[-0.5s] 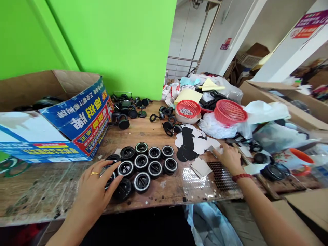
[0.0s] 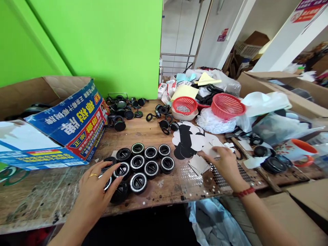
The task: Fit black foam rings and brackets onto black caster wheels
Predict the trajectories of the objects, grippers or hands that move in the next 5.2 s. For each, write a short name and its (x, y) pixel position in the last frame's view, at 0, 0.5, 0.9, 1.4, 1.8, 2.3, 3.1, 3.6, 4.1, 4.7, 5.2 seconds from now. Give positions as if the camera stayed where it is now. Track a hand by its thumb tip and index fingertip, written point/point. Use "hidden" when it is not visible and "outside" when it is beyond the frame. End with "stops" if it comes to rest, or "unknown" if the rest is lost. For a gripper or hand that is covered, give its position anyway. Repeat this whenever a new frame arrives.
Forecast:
white adhesive ring: hidden hidden (212, 143) (122, 152) stops
white adhesive ring: hidden hidden hidden hidden hidden hidden hidden hidden (211, 144) (160, 154) (96, 167)
left hand: (116, 176)/(119, 165) (116, 178)/(118, 166) (108, 175)/(111, 167) (108, 169)/(111, 159) (115, 164)/(117, 156) (117, 164)/(118, 158) (118, 172)/(119, 161) (115, 173)/(116, 161) (92, 179)/(93, 167) (85, 180)/(90, 170) (96, 177)/(101, 168)
right hand: (204, 154)/(210, 151) (210, 144)/(214, 148) (212, 141)/(214, 143) (127, 154)/(127, 156) (125, 158)/(127, 161) (131, 160)/(126, 160) (209, 145)/(214, 143) (208, 147)/(211, 147) (209, 140)/(216, 147) (108, 165)/(107, 170) (113, 165)/(110, 169)

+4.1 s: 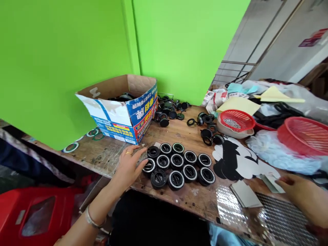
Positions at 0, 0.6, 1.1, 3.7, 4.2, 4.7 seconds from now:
white adhesive ring: (272, 177) (203, 162) (151, 151) (155, 151) stops
left hand: (144, 159)/(146, 150) (138, 157)/(142, 151) (145, 158)/(149, 152) (176, 177)/(184, 172) (175, 177)/(182, 172) (171, 175)/(179, 170)
right hand: (269, 171)/(279, 184) (158, 153)/(155, 156) (159, 154)/(155, 156) unknown

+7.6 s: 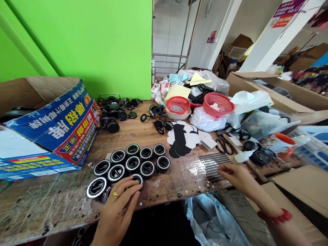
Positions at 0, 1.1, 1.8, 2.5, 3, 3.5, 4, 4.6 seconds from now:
oval black foam sheet: hidden (139, 161) (126, 166) (132, 164) (127, 169) (133, 162) (137, 164) (139, 185)
black foam ring: hidden hidden hidden hidden (141, 201) (123, 205) (119, 215) (135, 213)
left hand: (135, 194)/(142, 187) (144, 177)/(146, 166) (131, 170)/(140, 179) (132, 167)/(138, 180) (130, 166)/(134, 170) (142, 173)/(140, 178) (146, 187)/(145, 170) (146, 185)/(150, 175)
right hand: (217, 172)/(219, 175) (146, 165)/(150, 161) (141, 175)/(133, 173) (143, 178)/(139, 182) (142, 194)/(146, 204) (138, 177)/(135, 175) (141, 172)/(143, 180) (141, 173)/(130, 173)

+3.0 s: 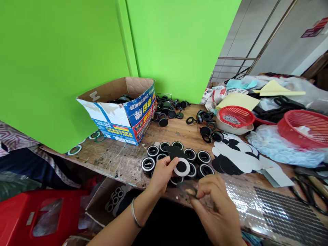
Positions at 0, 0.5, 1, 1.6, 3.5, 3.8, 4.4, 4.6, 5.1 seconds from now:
oval black foam sheet: (178, 161) (186, 157) (188, 160) (190, 179) (94, 204) hidden hidden hidden hidden
black foam ring: (193, 194) (171, 188) (169, 194) (178, 201) (83, 213) (76, 206) (141, 212) (147, 215) (144, 186)
black foam ring: hidden hidden hidden hidden (83, 199) (79, 193) (145, 190) (149, 192) (149, 193)
black foam ring: hidden hidden hidden hidden hidden (168, 193) (172, 197) (177, 195) (194, 189)
left hand: (184, 159)/(182, 164) (193, 170)/(187, 173) (196, 184)/(194, 168) (191, 183)/(197, 176) (100, 192)/(98, 195) (98, 191)/(95, 195) (165, 193)/(164, 195) (169, 192)/(167, 194) (150, 184)/(155, 176)
right hand: (193, 188)/(198, 199) (190, 172)/(187, 168) (191, 169)/(190, 177) (200, 170)/(192, 165) unknown

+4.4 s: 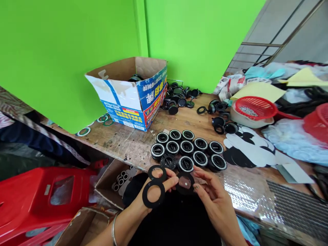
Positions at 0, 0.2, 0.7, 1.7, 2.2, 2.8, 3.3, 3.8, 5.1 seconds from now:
black foam ring: (153, 193) (159, 197) (155, 170) (157, 200) (147, 187) (137, 174) (136, 183) (146, 184) (159, 207)
black foam ring: (157, 174) (161, 176) (161, 177) (162, 180) (147, 169) (132, 158) (129, 165) (139, 164) (162, 178)
black foam ring: (185, 182) (190, 182) (207, 178) (184, 166) (161, 151) (139, 136) (135, 142) (146, 141) (181, 159)
white adhesive ring: hidden hidden hidden hidden hidden hidden (279, 162) (167, 160) (171, 162)
left hand: (179, 178)/(176, 180) (182, 178)/(179, 180) (161, 169)/(166, 162) (179, 186)/(183, 175) unknown
right hand: (195, 183)/(195, 173) (199, 183)/(197, 189) (216, 180)/(215, 187) (196, 177)/(195, 174) (291, 169)/(288, 169) (287, 173)/(292, 178) (280, 164)/(281, 168) (174, 169)/(168, 167) (193, 170)/(190, 175)

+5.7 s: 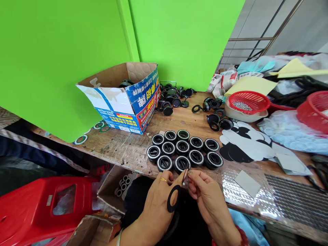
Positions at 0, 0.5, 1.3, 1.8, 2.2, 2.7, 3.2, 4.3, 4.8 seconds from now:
black caster wheel: (165, 164) (165, 164) (173, 172) (181, 174) (182, 177) (181, 178) stops
black foam ring: (173, 220) (152, 195) (161, 207) (163, 187) (156, 188) (155, 189) (154, 189) (157, 187) (163, 182)
black foam ring: (174, 198) (152, 175) (159, 181) (159, 168) (157, 171) (156, 173) (155, 172) (157, 170) (164, 166)
black foam ring: (185, 177) (177, 176) (184, 170) (191, 163) (189, 176) (182, 177) stops
white adhesive ring: (165, 163) (165, 163) (174, 173) (182, 173) (182, 177) (178, 177) hidden hidden hidden
left hand: (177, 188)/(186, 185) (157, 170)/(165, 165) (172, 179)/(171, 173) (181, 170)/(173, 166) (179, 171)/(173, 171) (175, 172)/(173, 173) (176, 172)/(173, 173) (178, 172)/(172, 170) (185, 169)/(178, 170)
right hand: (187, 170)/(187, 178) (184, 178)/(187, 186) (189, 171)/(190, 177) (197, 165)/(198, 169) (195, 175)/(195, 178) (189, 177)/(191, 183) (188, 178)/(189, 183) (185, 176)/(192, 185) (184, 167)/(185, 176)

